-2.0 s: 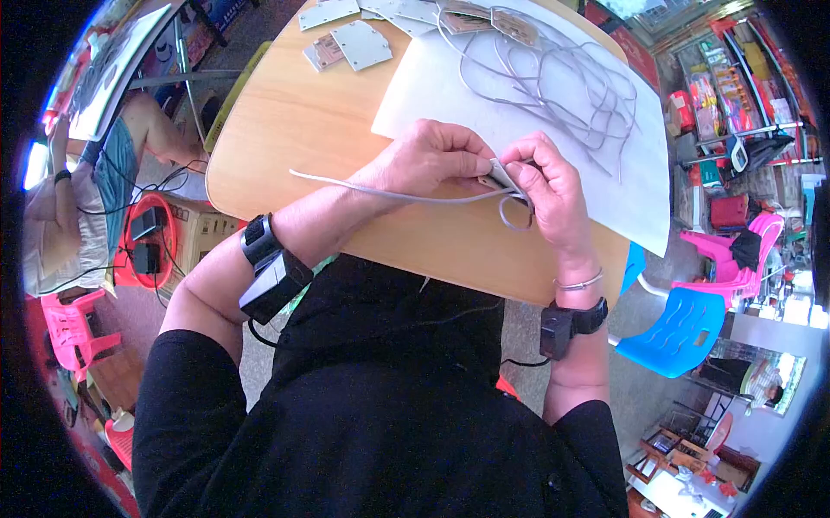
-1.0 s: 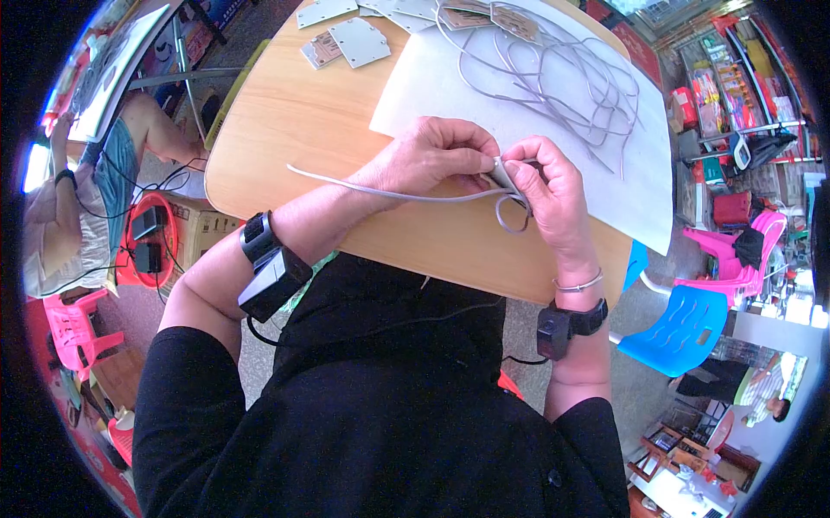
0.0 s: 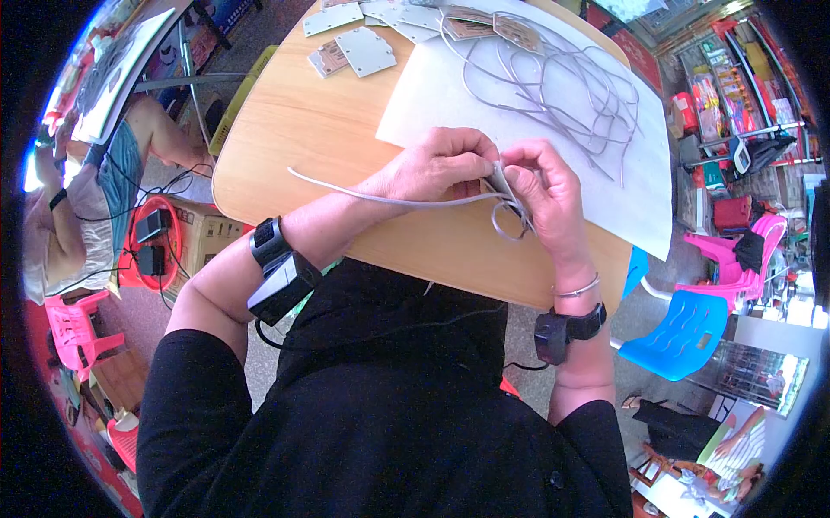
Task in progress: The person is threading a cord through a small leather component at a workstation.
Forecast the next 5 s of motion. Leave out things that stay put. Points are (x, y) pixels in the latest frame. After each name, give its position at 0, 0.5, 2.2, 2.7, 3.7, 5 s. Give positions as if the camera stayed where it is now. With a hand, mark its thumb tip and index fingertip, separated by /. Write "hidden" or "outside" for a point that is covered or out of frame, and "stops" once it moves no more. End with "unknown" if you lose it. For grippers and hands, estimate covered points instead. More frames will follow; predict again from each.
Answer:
brown and grey leather piece: (502, 184) (499, 174) (501, 191) (504, 199) (495, 212) (496, 227)
grey cord: (447, 203) (447, 190) (443, 181) (447, 178) (444, 170) (448, 166)
left hand: (489, 170)/(493, 173) (487, 163)/(491, 166) (496, 160)/(501, 170) (499, 162)/(502, 168) (492, 182)/(495, 189) (506, 185)/(493, 198)
right hand: (507, 168)/(507, 168) (511, 168)/(520, 176) (515, 171)/(521, 173) (512, 177)/(519, 176) (506, 189)/(508, 181) (509, 199)/(510, 187)

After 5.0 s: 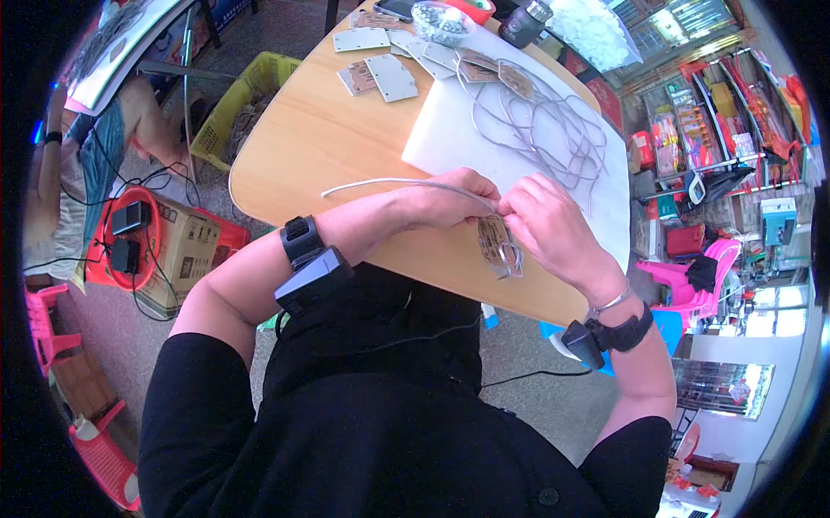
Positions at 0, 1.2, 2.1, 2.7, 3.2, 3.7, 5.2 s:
brown and grey leather piece: (498, 243) (484, 245) (502, 239) (501, 201) (494, 220) (505, 273) (494, 309)
grey cord: (460, 190) (463, 179) (497, 222) (489, 197) (510, 246) (510, 284) (491, 325)
left hand: (506, 209)/(492, 220) (494, 205)/(497, 210) (499, 213)/(501, 211) (480, 176)/(489, 179) (484, 193)/(488, 199) (495, 257)/(506, 254) (482, 292)/(482, 291)
right hand: (512, 221)/(514, 211) (515, 226)/(519, 223) (524, 217)/(521, 205) (470, 282)/(465, 266) (561, 309)/(560, 301) (525, 292)/(533, 289) (508, 305)/(501, 303)

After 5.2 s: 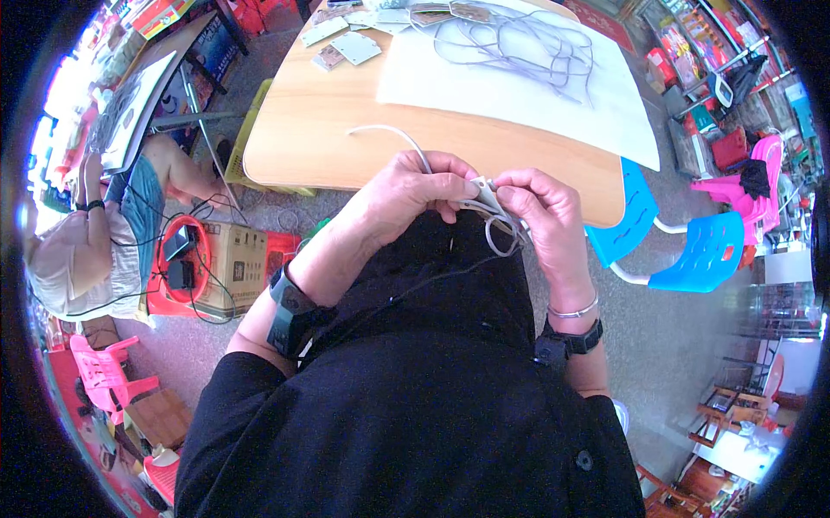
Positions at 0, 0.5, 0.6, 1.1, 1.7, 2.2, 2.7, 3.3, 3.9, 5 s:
brown and grey leather piece: (490, 199) (492, 203) (491, 203) (488, 211) (485, 207) (481, 199) (464, 193) (478, 174) (478, 189) (468, 156)
grey cord: (493, 218) (494, 220) (494, 221) (490, 229) (488, 225) (483, 217) (471, 217) (464, 150) (446, 119) (511, 123)
left hand: (469, 182)/(474, 186) (471, 187)/(474, 185) (470, 187)/(476, 186) (473, 191)/(479, 196) (469, 185)/(476, 190) (463, 178)/(469, 183) (459, 172)/(467, 176) (453, 142)/(465, 153) (472, 160)/(470, 146) (450, 132)/(449, 130)
right hand: (503, 192)/(495, 192) (503, 192)/(496, 190) (503, 191)/(497, 188) (495, 194)/(494, 191) (492, 188)/(487, 188) (484, 180)/(483, 189) (474, 180)/(471, 170) (495, 188)/(502, 163) (494, 143)/(501, 125) (706, 136)/(698, 126)

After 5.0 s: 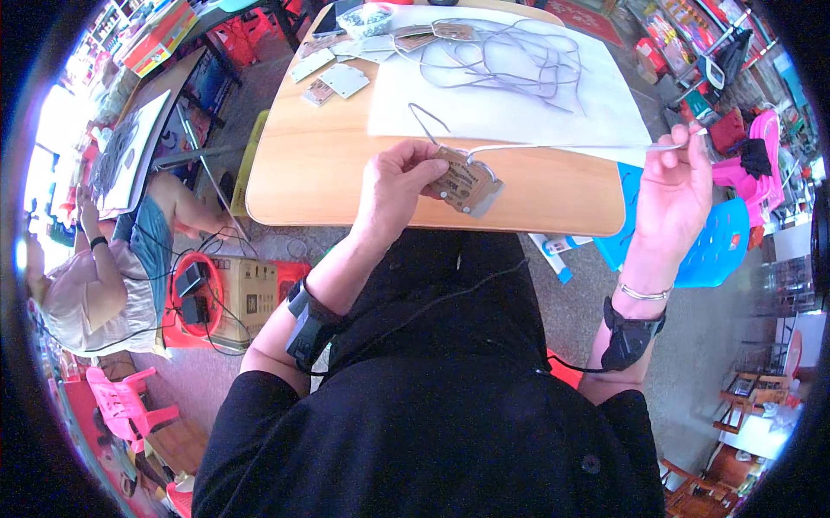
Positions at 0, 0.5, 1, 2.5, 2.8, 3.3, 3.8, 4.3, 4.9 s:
brown and grey leather piece: (462, 183) (464, 174) (460, 160) (461, 175) (462, 169) (462, 152) (441, 147) (437, 144) (452, 147)
grey cord: (499, 148) (457, 141) (462, 181) (444, 148) (442, 138) (446, 129) (442, 122) (441, 121) (459, 129)
left hand: (442, 161)/(441, 158) (454, 155)/(445, 155) (449, 159)/(448, 153) (430, 116)/(437, 134) (427, 107)/(435, 126) (437, 112)/(449, 119) (437, 89)/(448, 102) (440, 88)/(451, 103) (454, 94)/(464, 103)
right hand: (697, 138)/(688, 128) (473, 158)/(478, 160) (463, 149)/(466, 142) (484, 194)/(496, 195) (483, 190)/(498, 193) (481, 178)/(490, 175) (469, 131)/(465, 143) (453, 125)/(448, 139) (461, 119)/(461, 131)

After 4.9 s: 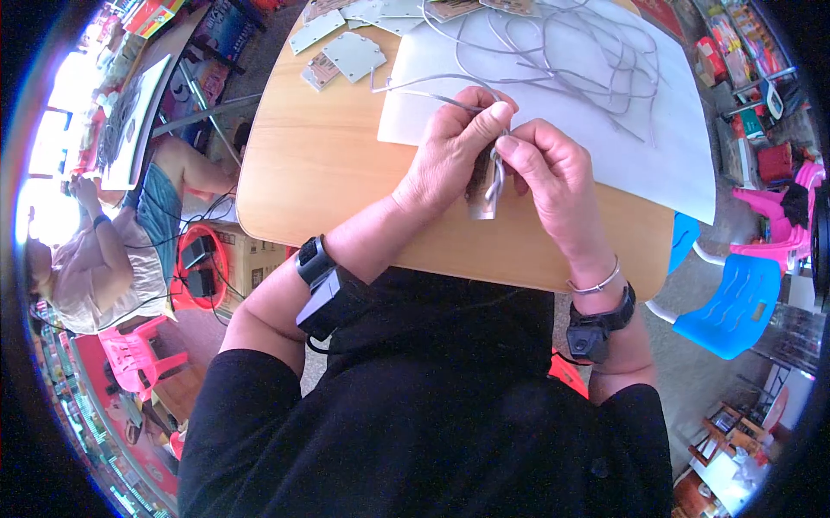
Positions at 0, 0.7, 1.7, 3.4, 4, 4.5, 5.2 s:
brown and grey leather piece: (486, 179) (481, 175) (482, 182) (505, 129) (502, 144) (528, 132) (477, 131)
grey cord: (499, 155) (494, 142) (491, 147) (472, 103) (456, 104) (491, 93) (477, 97)
left hand: (501, 104)/(512, 116) (497, 101)/(496, 112) (498, 106)/(495, 116) (445, 79)/(463, 91) (433, 72)/(451, 88) (469, 91)/(498, 81) (458, 78)/(477, 87)
right hand: (504, 144)/(502, 158) (506, 152)/(504, 159) (500, 153)/(495, 171) (530, 140)/(543, 136) (502, 161)/(516, 150) (521, 142)/(531, 127) (499, 160)/(512, 154)

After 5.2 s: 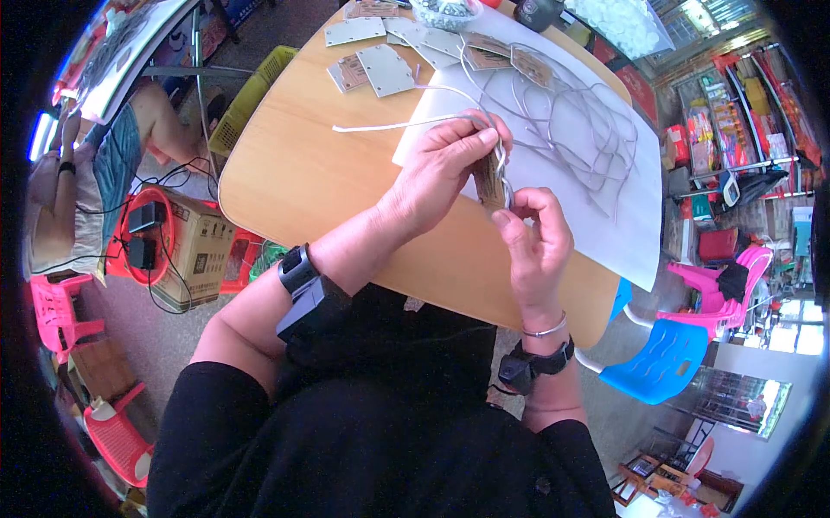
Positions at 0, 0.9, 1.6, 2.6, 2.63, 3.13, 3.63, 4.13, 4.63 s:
brown and grey leather piece: (492, 181) (485, 191) (495, 205) (494, 216) (491, 221) (464, 259) (487, 254) (497, 244) (496, 177)
grey cord: (501, 153) (497, 161) (514, 181) (515, 183) (516, 185) (522, 192) (546, 214) (533, 193) (501, 139)
left hand: (491, 132)/(503, 144) (490, 138)/(501, 148) (510, 166)/(516, 181) (511, 163)/(522, 178) (512, 166)/(521, 182) (517, 234)/(510, 235) (517, 236)/(524, 218) (511, 211)/(523, 197) (494, 150)/(505, 135)
right hand: (503, 211)/(514, 208) (500, 210)/(509, 203) (517, 199)/(511, 201) (536, 192)/(530, 195) (540, 190)/(534, 194) (517, 201)/(512, 195) (578, 184)/(570, 185) (582, 176)/(564, 183) (499, 213)/(500, 221)

